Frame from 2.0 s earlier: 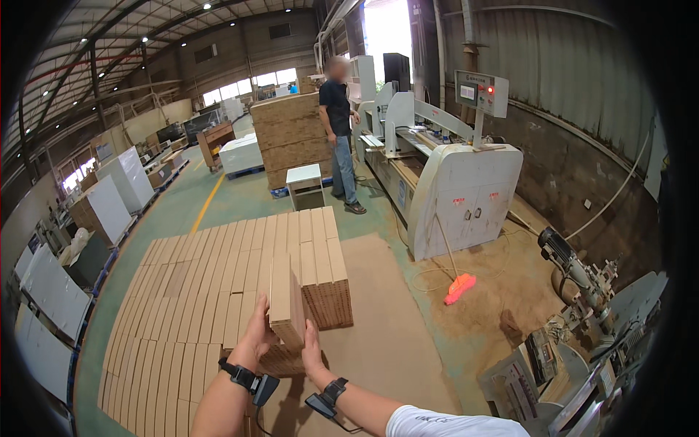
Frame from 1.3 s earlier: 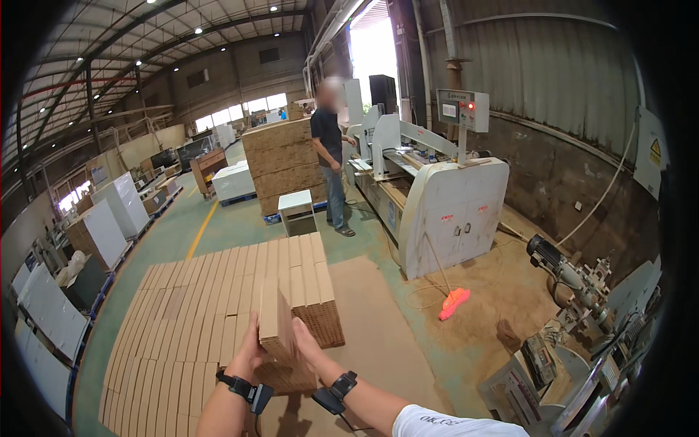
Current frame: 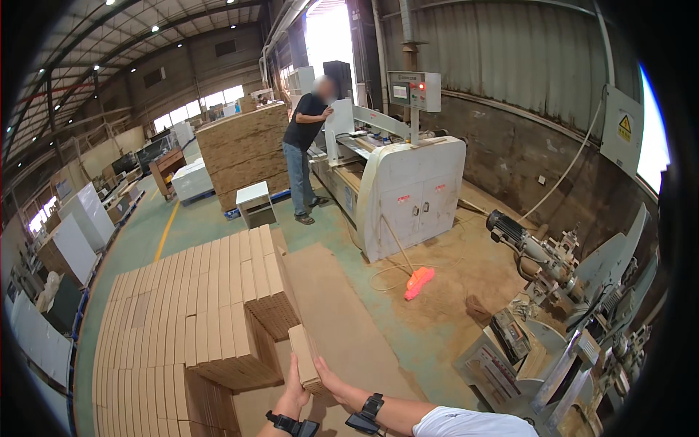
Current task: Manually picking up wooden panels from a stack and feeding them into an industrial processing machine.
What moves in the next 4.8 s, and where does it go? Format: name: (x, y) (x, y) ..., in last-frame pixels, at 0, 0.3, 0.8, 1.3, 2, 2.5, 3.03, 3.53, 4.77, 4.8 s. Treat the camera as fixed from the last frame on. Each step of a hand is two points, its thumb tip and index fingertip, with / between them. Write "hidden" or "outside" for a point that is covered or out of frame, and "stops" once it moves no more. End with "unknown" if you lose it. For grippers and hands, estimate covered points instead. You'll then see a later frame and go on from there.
bundle of wooden panels: (304, 358) (307, 362) (312, 365) (317, 367) (315, 370) (311, 373) (299, 360) (293, 360) (277, 353) (277, 353)
left hand: (291, 356)/(310, 354) (292, 357)/(312, 355) (296, 359)/(318, 357) (300, 363)/(323, 361) (301, 366)/(322, 365) (298, 369)/(318, 367) (291, 360)/(306, 359) (283, 383)/(295, 380) (296, 407)/(288, 404) (298, 408)/(288, 404)
right hand: (317, 360)/(316, 359) (319, 362)/(317, 361) (323, 365)/(325, 364) (326, 368)/(328, 366) (326, 370)/(328, 369) (321, 373)/(322, 372) (314, 363)/(307, 364) (303, 359)/(299, 362) (353, 379)/(359, 363) (358, 384)/(362, 367)

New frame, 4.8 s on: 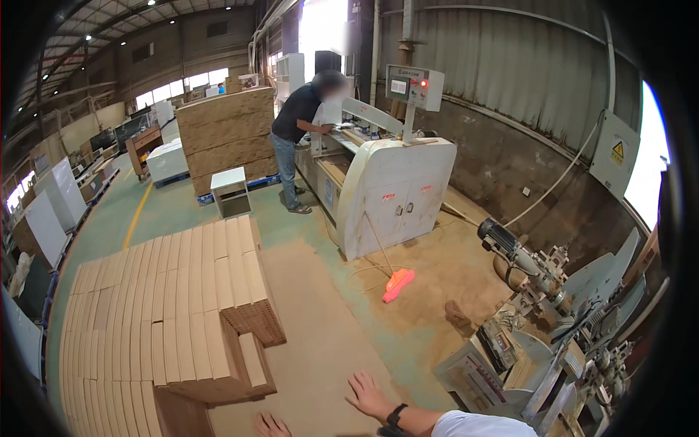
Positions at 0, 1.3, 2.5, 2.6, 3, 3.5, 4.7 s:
right hand: (344, 396)/(348, 378) (354, 409)/(354, 390) (353, 410)/(355, 392) unknown

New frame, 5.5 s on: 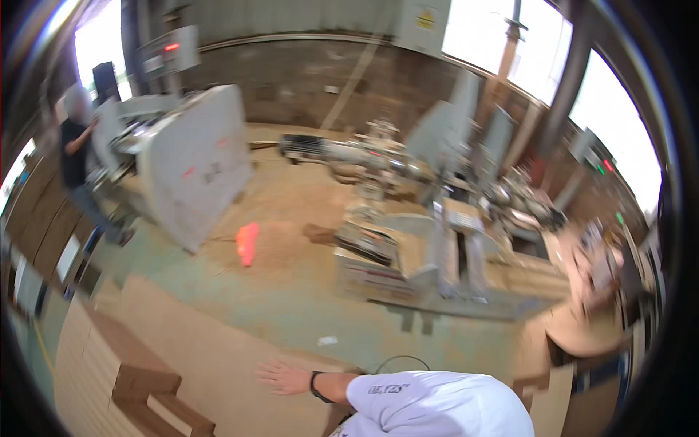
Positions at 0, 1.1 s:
left hand: outside (462, 363)/(458, 364)
right hand: (275, 393)/(259, 377) outside

